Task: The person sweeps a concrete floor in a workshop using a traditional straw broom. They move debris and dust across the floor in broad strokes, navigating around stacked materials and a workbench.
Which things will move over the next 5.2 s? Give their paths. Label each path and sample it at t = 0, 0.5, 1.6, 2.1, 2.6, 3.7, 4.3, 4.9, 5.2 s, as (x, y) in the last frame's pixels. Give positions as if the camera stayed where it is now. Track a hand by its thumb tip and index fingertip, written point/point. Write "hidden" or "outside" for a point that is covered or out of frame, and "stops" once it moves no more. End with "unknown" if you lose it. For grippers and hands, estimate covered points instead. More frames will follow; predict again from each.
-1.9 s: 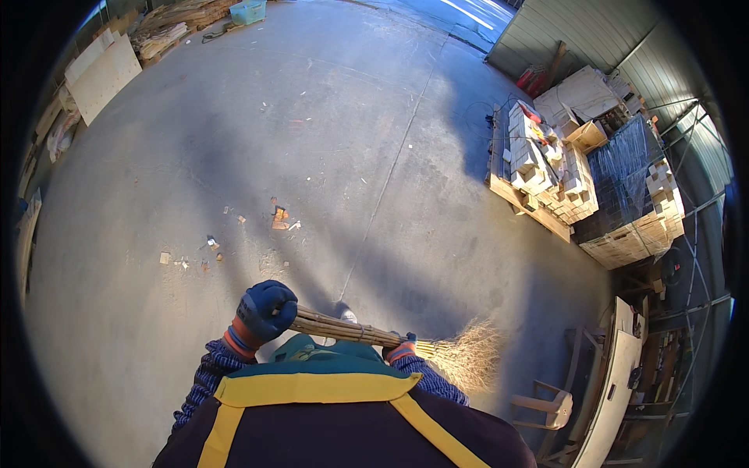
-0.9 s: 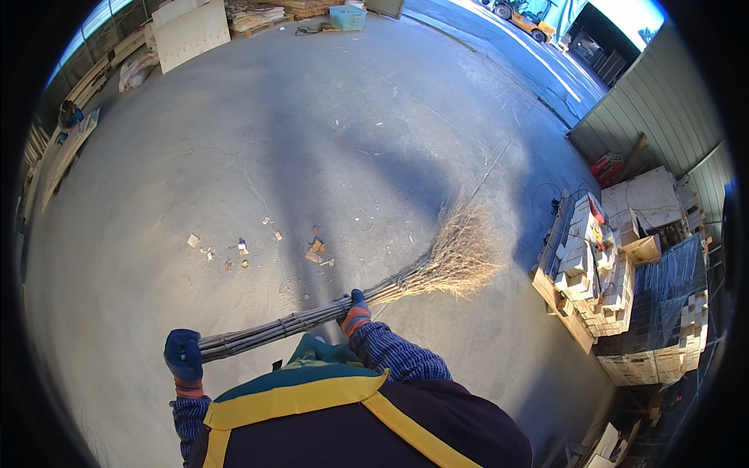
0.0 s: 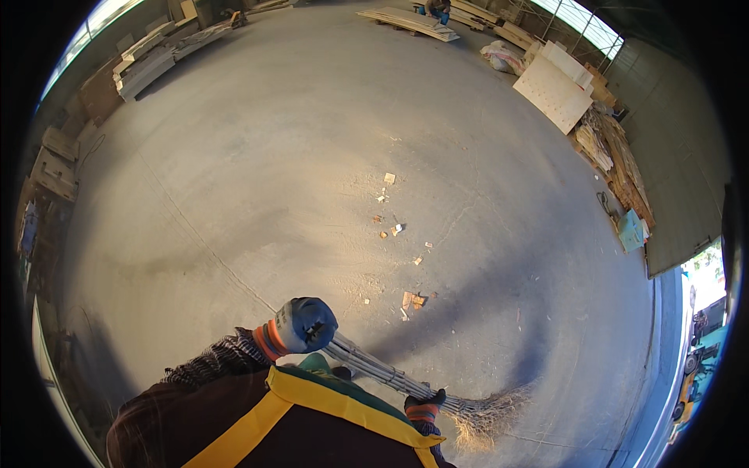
straw broom: (421, 393) (304, 359) (389, 402) (416, 442) outside (482, 459) outside outside outside
left hand: (326, 330)/(329, 327) (145, 382)/(149, 382) outside outside unknown
right hand: (442, 389)/(429, 383) (333, 338)/(328, 343) (364, 399)/(362, 404) (411, 410)/(401, 414) (305, 457)/(307, 458) (457, 440)/(448, 444) outside outside (465, 464)/(454, 465)

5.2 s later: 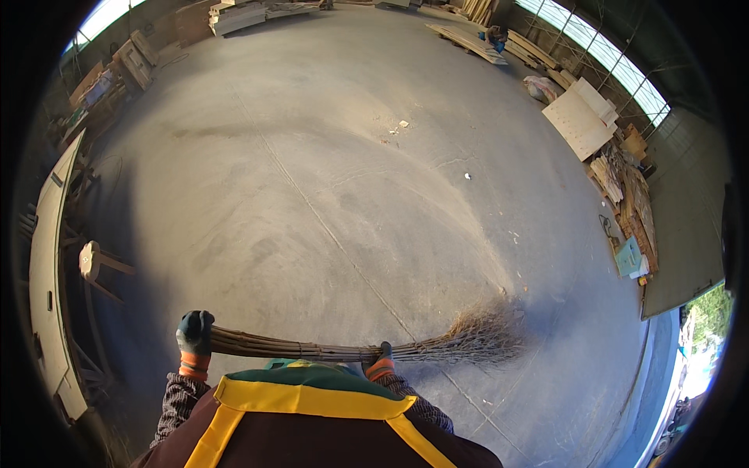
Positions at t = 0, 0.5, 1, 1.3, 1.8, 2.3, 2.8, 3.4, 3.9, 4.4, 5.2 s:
straw broom: (400, 352) (358, 298) (296, 214) (269, 170) (290, 145) (348, 156) (368, 169) (303, 118) (284, 105) (341, 124) (374, 135)
left hand: (205, 315)/(210, 322) (189, 248)/(194, 254) (138, 253)/(142, 256) (135, 272)/(143, 274) (181, 169)/(186, 179) (240, 106)/(239, 116) (270, 113)/(270, 117) (183, 127)/(186, 133) (204, 113)/(207, 119) (244, 89)/(244, 95) (296, 82)/(296, 83)
right hand: (384, 344)/(372, 343) (381, 291)/(368, 293) (306, 231)/(298, 240) (264, 200)/(264, 205) (275, 172)/(275, 183) (332, 183)/(329, 191) (376, 207)/(368, 208) (300, 148)/(296, 155) (271, 132)/(272, 139) (321, 145)/(319, 157) (382, 174)/(373, 180)

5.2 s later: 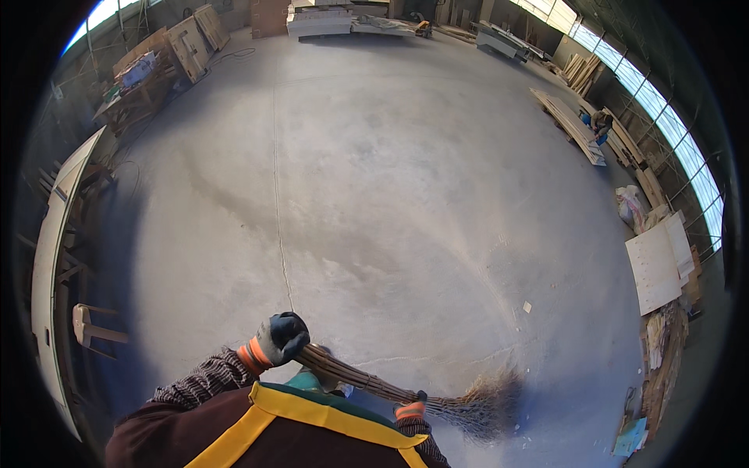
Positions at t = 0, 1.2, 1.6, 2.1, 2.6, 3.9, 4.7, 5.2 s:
straw broom: (419, 400) (392, 278) (441, 343) (473, 382) (455, 317) (488, 328) (517, 313) (478, 218)
left hand: (302, 337)/(302, 339) (221, 302)/(224, 312) (312, 266)/(305, 277) (398, 272)/(393, 279) (303, 228)/(302, 237) (426, 228)/(421, 227) (455, 206)/(454, 210) (372, 201)/(371, 209)
right hand: (418, 392)/(405, 391) (355, 284)/(351, 291) (404, 334)/(398, 343) (443, 379)/(436, 376) (424, 312)/(408, 316) (457, 320)/(449, 322) (491, 324)/(487, 320) (450, 222)/(443, 233)

